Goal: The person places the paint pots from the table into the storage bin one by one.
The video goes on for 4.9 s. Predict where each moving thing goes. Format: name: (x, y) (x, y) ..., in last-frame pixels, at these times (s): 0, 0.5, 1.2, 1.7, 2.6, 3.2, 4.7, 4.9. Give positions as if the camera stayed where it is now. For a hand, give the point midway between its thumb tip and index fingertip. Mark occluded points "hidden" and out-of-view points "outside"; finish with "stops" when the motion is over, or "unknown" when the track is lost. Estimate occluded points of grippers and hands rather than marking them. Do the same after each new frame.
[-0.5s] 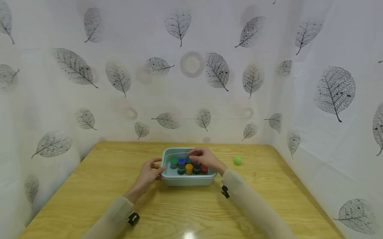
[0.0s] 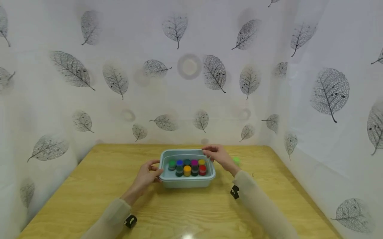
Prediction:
light green paint pot: (236, 161) (236, 161) (236, 161) (236, 161) (235, 161) (233, 160) (213, 155) (208, 155)
right hand: (202, 151) (214, 151) (225, 151) (233, 155) (234, 160) (232, 159) (212, 153) (207, 154)

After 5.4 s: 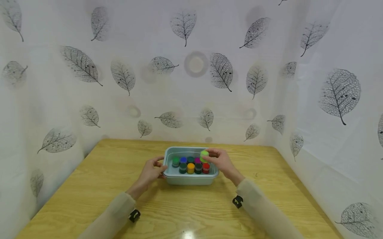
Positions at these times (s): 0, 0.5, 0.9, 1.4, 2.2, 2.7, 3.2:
light green paint pot: (205, 157) (197, 158) (190, 161) (183, 162) (176, 165) (175, 168) (176, 169)
right hand: (202, 155) (195, 157) (187, 160) (180, 162) (174, 165) stops

